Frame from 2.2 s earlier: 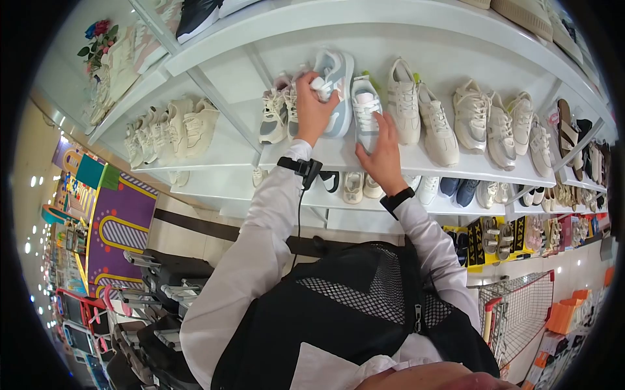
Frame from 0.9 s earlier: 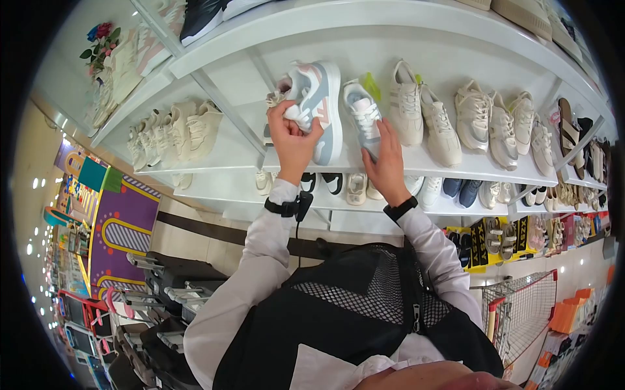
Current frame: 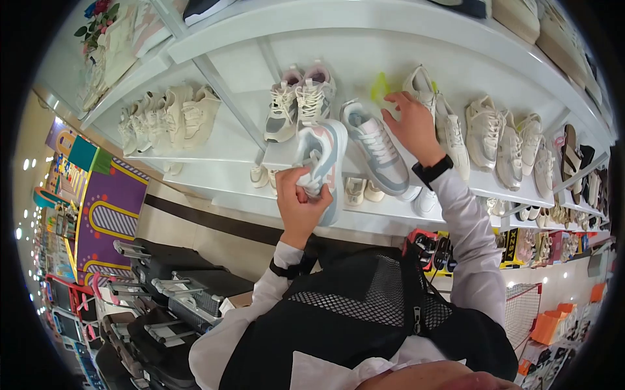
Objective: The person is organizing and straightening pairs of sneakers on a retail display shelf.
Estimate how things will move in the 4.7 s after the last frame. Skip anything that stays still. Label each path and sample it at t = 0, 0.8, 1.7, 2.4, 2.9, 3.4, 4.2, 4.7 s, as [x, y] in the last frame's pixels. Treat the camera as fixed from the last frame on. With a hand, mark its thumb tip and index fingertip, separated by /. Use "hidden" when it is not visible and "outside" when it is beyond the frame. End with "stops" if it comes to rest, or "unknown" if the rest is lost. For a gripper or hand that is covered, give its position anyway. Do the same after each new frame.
blue and white sneaker: [322, 168] [321, 173] [327, 169] [328, 173] [339, 141] [337, 105] [347, 96] [354, 98]
blue and white sneaker: [376, 148] [376, 148] [376, 141] [384, 102] [380, 100] [373, 105] [378, 106] [381, 104]
lime green plastic shoe stand: [382, 88] [372, 91] [361, 91] [361, 91] [361, 91] [361, 91] [361, 91] hidden
left hand: [324, 186]/[305, 164] [323, 198]/[307, 176] [331, 190]/[318, 169] [334, 190]/[325, 170] [342, 154]/[332, 131] [344, 109]/[334, 86] [355, 93]/[348, 69] [362, 94]/[356, 71]
right hand: [385, 109]/[389, 98] [378, 86]/[374, 81] [371, 163]/[386, 116] [373, 128]/[412, 100] [369, 123]/[405, 98] [366, 127]/[391, 101] [371, 128]/[392, 104] [372, 127]/[394, 105]

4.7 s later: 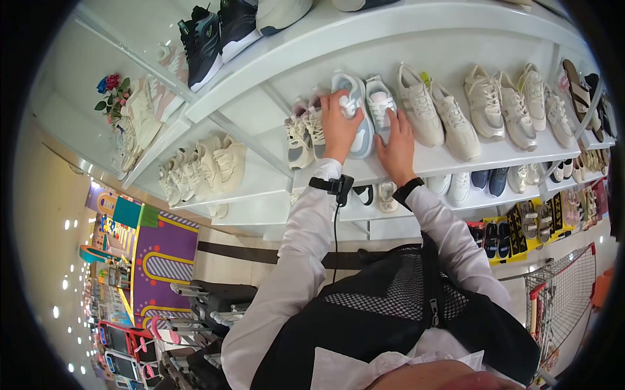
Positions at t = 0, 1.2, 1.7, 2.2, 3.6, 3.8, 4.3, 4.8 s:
blue and white sneaker: [382, 110] [382, 112] [386, 120] [389, 127] [386, 114] stops
left hand: [358, 106]/[346, 88] [361, 106]/[350, 85] [366, 107]/[355, 85] [364, 108]/[354, 84] [370, 145]/[366, 128] [370, 145]/[367, 130] unknown
right hand: [378, 133]/[390, 107] [378, 135]/[384, 109] [385, 150]/[392, 121] [390, 158]/[401, 129] [387, 140]/[396, 109] [384, 142]/[391, 110] [385, 143]/[392, 113] unknown

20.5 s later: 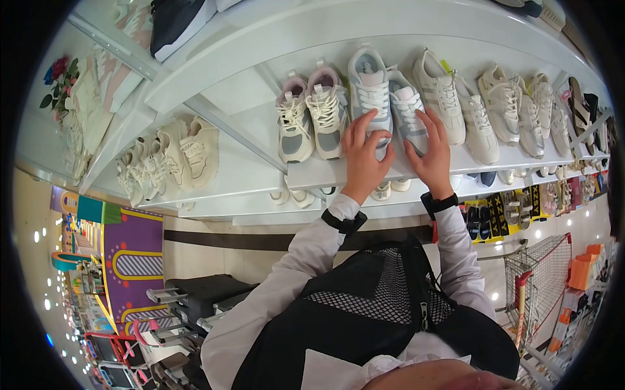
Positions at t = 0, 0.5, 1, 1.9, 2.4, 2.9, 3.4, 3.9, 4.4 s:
blue and white sneaker: hidden hidden [369, 98] [374, 100] [382, 98] [378, 98] [377, 98] [392, 94] [392, 94]
blue and white sneaker: [409, 112] [407, 111] [405, 110] [416, 114] [443, 120] [457, 115] stops

